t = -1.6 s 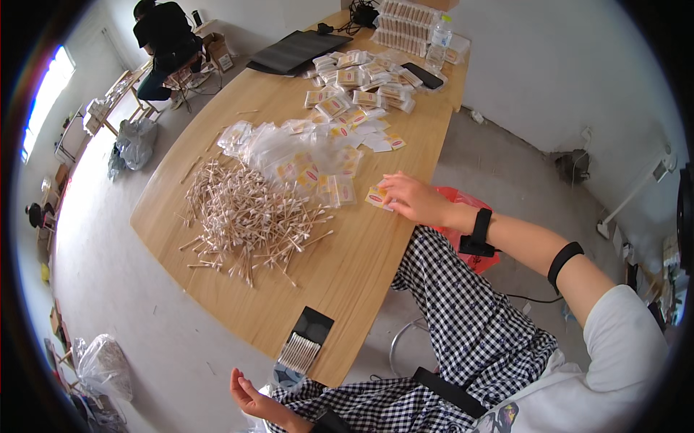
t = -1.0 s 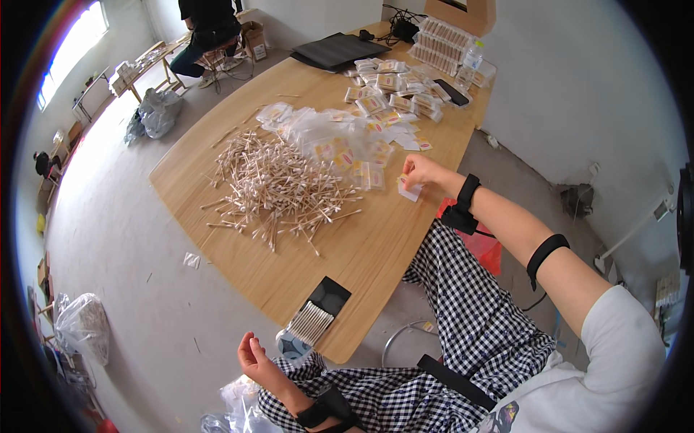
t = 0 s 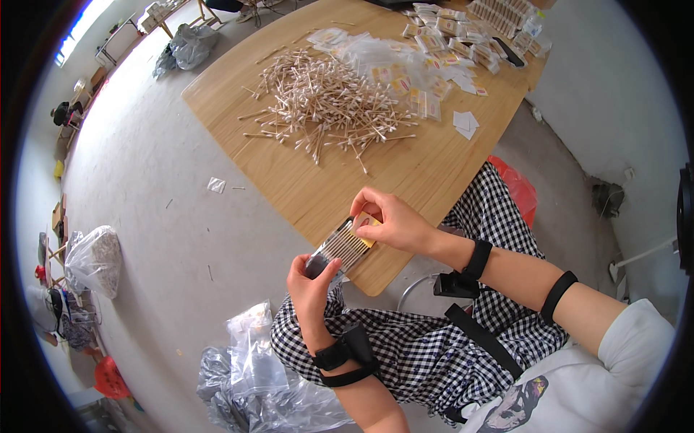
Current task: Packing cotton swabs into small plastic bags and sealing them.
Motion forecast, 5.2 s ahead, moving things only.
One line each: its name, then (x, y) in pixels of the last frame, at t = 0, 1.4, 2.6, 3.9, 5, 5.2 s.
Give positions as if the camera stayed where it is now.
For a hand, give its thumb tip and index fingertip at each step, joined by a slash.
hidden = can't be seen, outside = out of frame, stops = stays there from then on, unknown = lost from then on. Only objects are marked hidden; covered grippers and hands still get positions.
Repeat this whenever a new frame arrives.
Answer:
yellow and pink label card: (367, 227) (346, 243) (333, 254) (338, 256) stops
bunch of cotton swabs: hidden hidden hidden (395, 162) (384, 189) (378, 189)
left hand: (338, 260)/(321, 259) (338, 255)/(325, 261) (337, 253)/(324, 261) (383, 174)/(379, 172) (387, 204)/(371, 184) (378, 210)/(372, 200)
right hand: (356, 230)/(358, 218) (350, 238)/(358, 228) (346, 219)/(331, 213) (411, 185)/(407, 175) (390, 177)/(378, 174) (392, 170)/(386, 167)

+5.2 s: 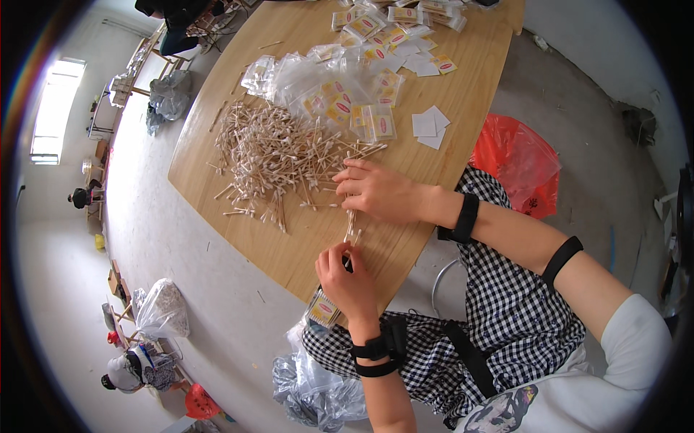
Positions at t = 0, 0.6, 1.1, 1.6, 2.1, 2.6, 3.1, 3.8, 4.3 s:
bunch of cotton swabs: (351, 231) (356, 232) (359, 222) (365, 235) (365, 227) (375, 227) (383, 232) (379, 235) (390, 235)
left hand: (356, 251)/(347, 245) (357, 237)/(345, 232) (359, 244)/(355, 239) (364, 261)/(359, 255) (364, 243)/(360, 236) (420, 232)/(363, 221) (432, 237)/(373, 226) (430, 241)/(364, 233) (444, 252)/(378, 237)
right hand: (358, 209)/(352, 206) (374, 225)/(346, 215) (361, 189)/(356, 186) (363, 206)/(357, 203) (384, 235)/(378, 230) (405, 177)/(395, 163) (375, 201)/(371, 198) (374, 213)/(367, 212) (401, 190)/(389, 186)

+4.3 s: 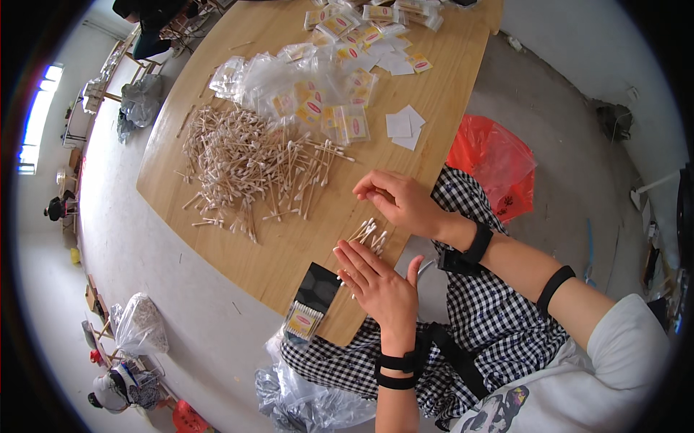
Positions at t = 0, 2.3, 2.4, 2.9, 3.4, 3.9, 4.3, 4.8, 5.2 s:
bunch of cotton swabs: (365, 240) (344, 236) (344, 236) (342, 240) (339, 249) (340, 248) stops
left hand: (422, 255)/(353, 244) (395, 243)/(330, 228) (395, 242)/(329, 227) (378, 247)/(315, 237) (324, 274)/(318, 267) (328, 269)/(322, 268) (332, 254)/(326, 248) (302, 301)/(290, 273) (305, 290)/(292, 260)
right hand: (375, 194)/(362, 190) (369, 221)/(350, 214) (369, 221)/(350, 213) (350, 205)/(336, 183) (330, 222)/(314, 193) (329, 224)/(314, 194) (338, 208)/(323, 176) (353, 201)/(331, 186) (356, 205)/(335, 183)

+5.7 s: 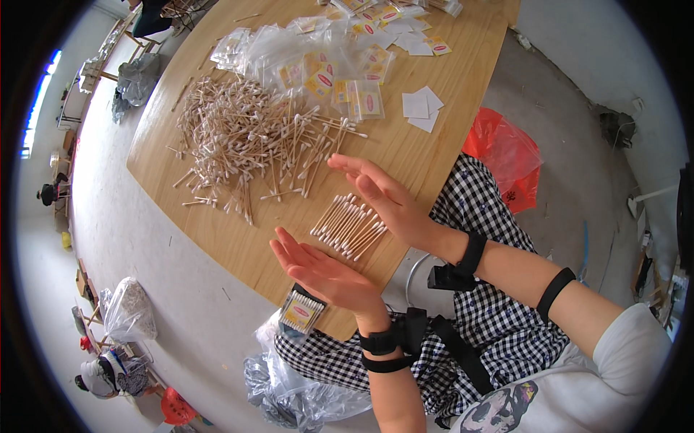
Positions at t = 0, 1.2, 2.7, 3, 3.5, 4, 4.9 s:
few cotton swabs: hidden hidden (379, 236) (376, 234) (389, 193) (517, 119) hidden
left hand: (288, 274)/(276, 240) (302, 279)/(286, 242) unknown
right hand: (364, 178)/(334, 162) (350, 197)/(316, 186) (390, 223)/(387, 224) (381, 228)/(382, 226) (410, 185)/(402, 175) (532, 135)/(528, 131) (513, 157)/(519, 142)

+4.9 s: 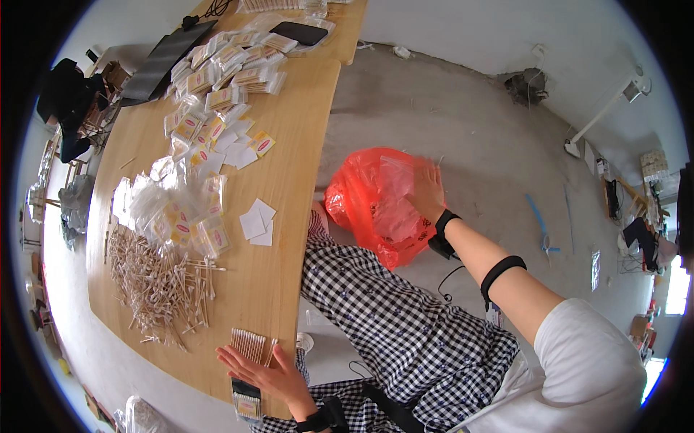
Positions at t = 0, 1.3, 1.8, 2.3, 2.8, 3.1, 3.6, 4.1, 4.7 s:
bunch of cotton swabs: (248, 347) (240, 354) (240, 354) (240, 354) (254, 337) stops
large clear plastic bag: (403, 195) (326, 22) (214, 66) hidden hidden hidden hidden hidden hidden
left hand: (277, 343)/(227, 347) outside outside (292, 357)/(217, 364) (302, 330)/(238, 333) unknown
right hand: (411, 188)/(412, 170) (362, 80)/(341, 53) (244, 146)/(227, 115) (260, 314)/(240, 304) (276, 320)/(278, 325) (276, 323)/(277, 325) (271, 324)/(270, 325) (263, 320)/(265, 323) (261, 314)/(260, 320)

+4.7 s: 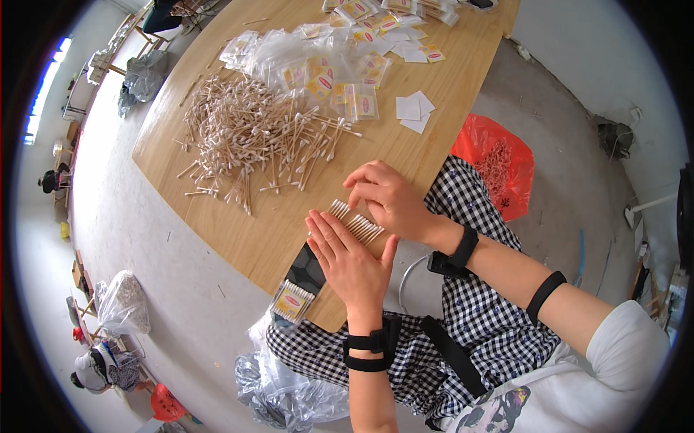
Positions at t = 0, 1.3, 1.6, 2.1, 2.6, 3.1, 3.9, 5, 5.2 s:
bunch of cotton swabs: (352, 224) (354, 226) (356, 228) (353, 244) (344, 242) (348, 248) (342, 256) (308, 276) (308, 275)
few cotton swabs: hidden (335, 209) (332, 210) (324, 183) stops
right hand: (364, 201)/(361, 206) (357, 205)/(354, 204) (344, 204)/(344, 200) (372, 191)/(360, 183) (348, 211)/(332, 198) (344, 213)/(329, 206) (326, 242)/(303, 216) (292, 252)/(264, 237) (294, 252)/(267, 235)

